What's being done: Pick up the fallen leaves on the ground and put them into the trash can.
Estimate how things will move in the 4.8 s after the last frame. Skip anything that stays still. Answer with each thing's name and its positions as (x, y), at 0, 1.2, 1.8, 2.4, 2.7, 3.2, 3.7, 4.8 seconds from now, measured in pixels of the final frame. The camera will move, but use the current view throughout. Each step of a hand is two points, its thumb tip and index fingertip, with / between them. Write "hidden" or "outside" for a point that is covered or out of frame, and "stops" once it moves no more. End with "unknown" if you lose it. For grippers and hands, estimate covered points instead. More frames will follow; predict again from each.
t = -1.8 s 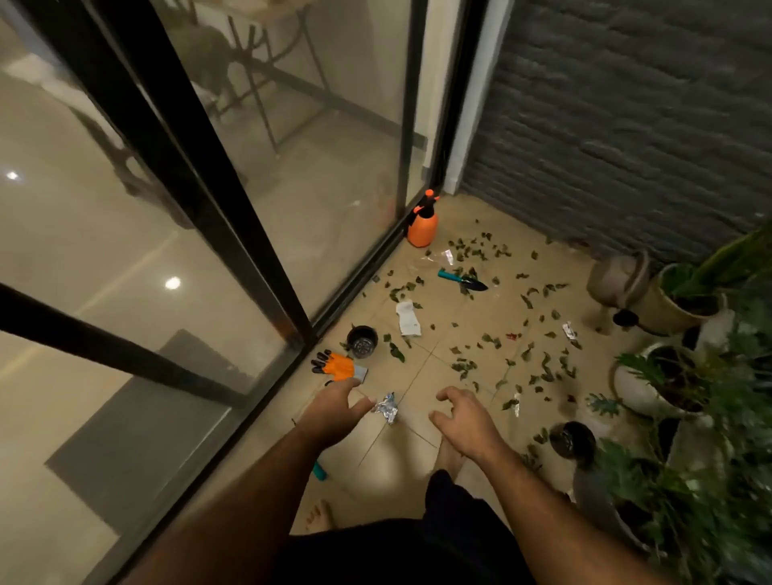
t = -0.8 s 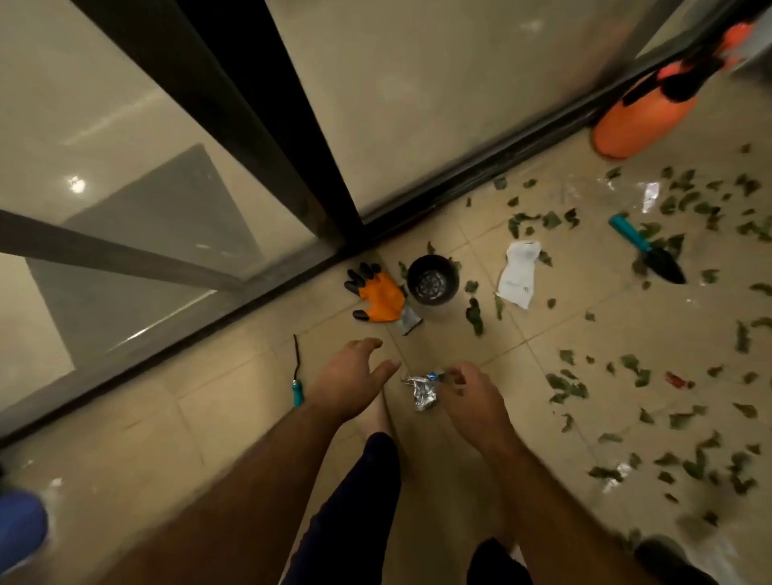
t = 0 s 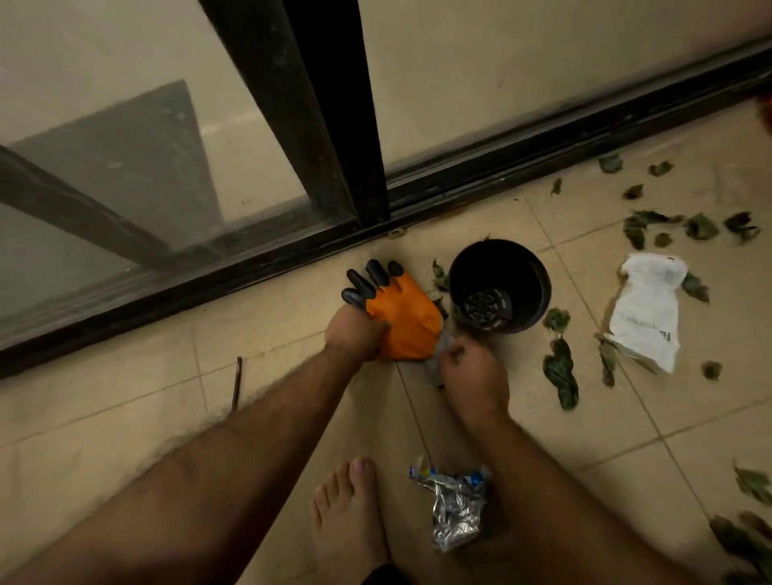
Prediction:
orange gardening glove: (404, 316) (305, 329) stops
small bunch of wilted leaves: hidden (408, 342) (407, 295) (441, 281) (419, 289) (420, 305) (487, 367) (552, 375)
bunch of wilted leaves: hidden (438, 336) (493, 370) (568, 314) (555, 311) (624, 380) (646, 380) (627, 376)
left hand: (387, 321)/(378, 328) (406, 350)/(404, 313) (404, 296)/(416, 287) (443, 285)/(445, 279) (426, 294)/(424, 273) (427, 298)/(421, 306) (508, 372)/(497, 368) (559, 377)/(546, 370)
right hand: (446, 345)/(446, 354) (438, 337)/(445, 328) (508, 364)/(491, 351) (551, 311)/(565, 300) (543, 321)/(544, 312) (631, 369)/(607, 354) (621, 369)/(627, 372) (612, 331)/(607, 350)

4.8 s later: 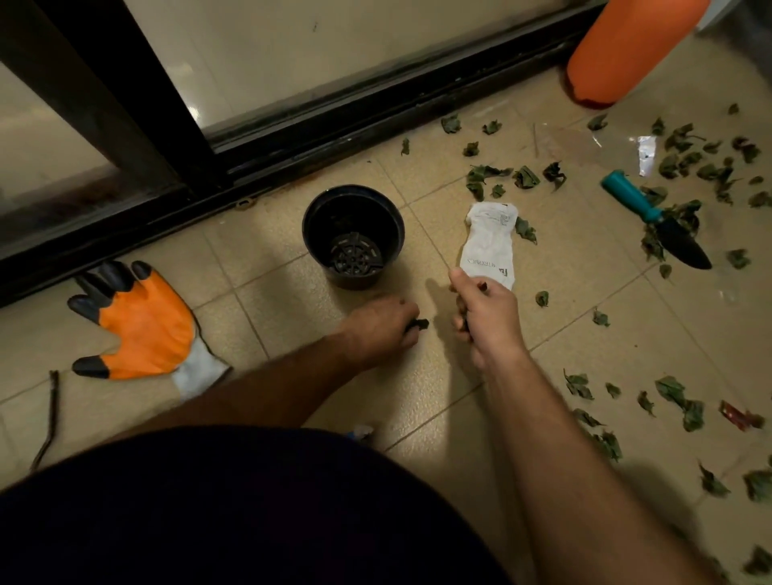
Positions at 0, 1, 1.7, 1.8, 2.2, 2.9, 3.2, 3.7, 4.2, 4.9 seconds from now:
white paper wrapper: (489, 245) (489, 245) (489, 245) (489, 245) (489, 245) (489, 245) (489, 245) (452, 291) (438, 319) (438, 319)
small bunch of wilted leaves: (415, 326) (350, 325) hidden hidden hidden (504, 197) (467, 220) (428, 206) (463, 230) (550, 358)
bunch of wilted leaves: (469, 311) (383, 237) (438, 318) (445, 325) (508, 322) (567, 294) (539, 264) (495, 291) (520, 237) (632, 416)
left hand: (420, 326)/(410, 322) (377, 328)/(377, 328) (371, 218)/(364, 191) (365, 225)/(357, 200) (367, 223)/(363, 213) (529, 187)/(517, 194) (486, 205)/(480, 208) (446, 204)/(449, 197) (488, 214)/(473, 241) (574, 371)/(548, 360)
right hand: (452, 272)/(451, 291) (371, 247)/(388, 234) (431, 305)/(431, 290) (434, 306)/(444, 298) (516, 284)/(498, 306) (547, 291)/(555, 298) (527, 261)/(521, 259) (468, 277)/(468, 283) (522, 242)/(524, 243) (659, 381)/(645, 392)

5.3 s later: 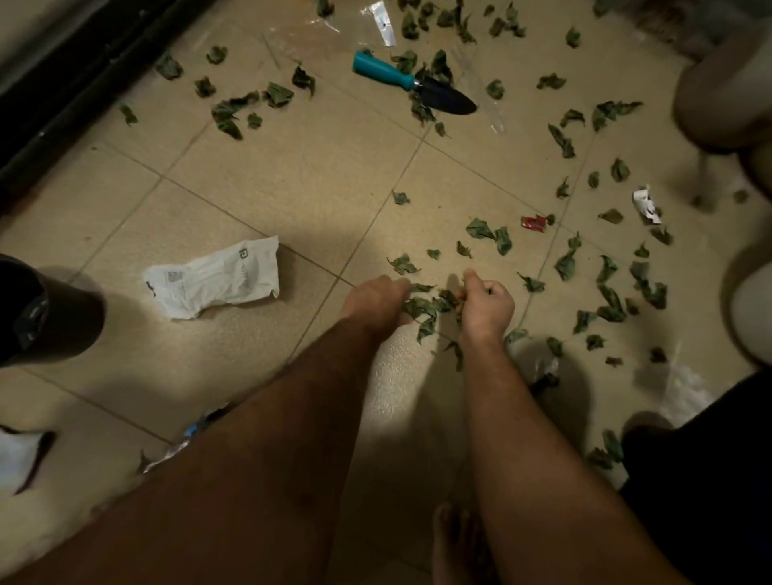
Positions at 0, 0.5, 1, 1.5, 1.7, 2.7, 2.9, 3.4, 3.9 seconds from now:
small bunch of wilted leaves: (407, 293) (395, 298) (370, 260) (390, 254) (403, 265) (420, 274) (401, 241) (383, 242) (394, 245)
bunch of wilted leaves: (470, 299) (423, 303) (440, 290) (452, 299) (455, 302) (459, 352) (457, 355) (436, 359) (476, 298)
left hand: (408, 312)/(403, 293) (390, 309)/(391, 303) (372, 267)/(384, 268) (410, 259)/(397, 237) (408, 275)/(406, 252) (421, 276)/(416, 274) (400, 245)/(400, 240) (396, 246)/(384, 243) (415, 253)/(397, 245)
right hand: (468, 275)/(467, 289) (415, 310)/(429, 292) (436, 282)/(441, 289) (430, 298)/(448, 296) (442, 297)/(449, 301) (447, 343)/(448, 351) (450, 352)/(449, 345) (438, 352)/(433, 351) (474, 280)/(477, 277)

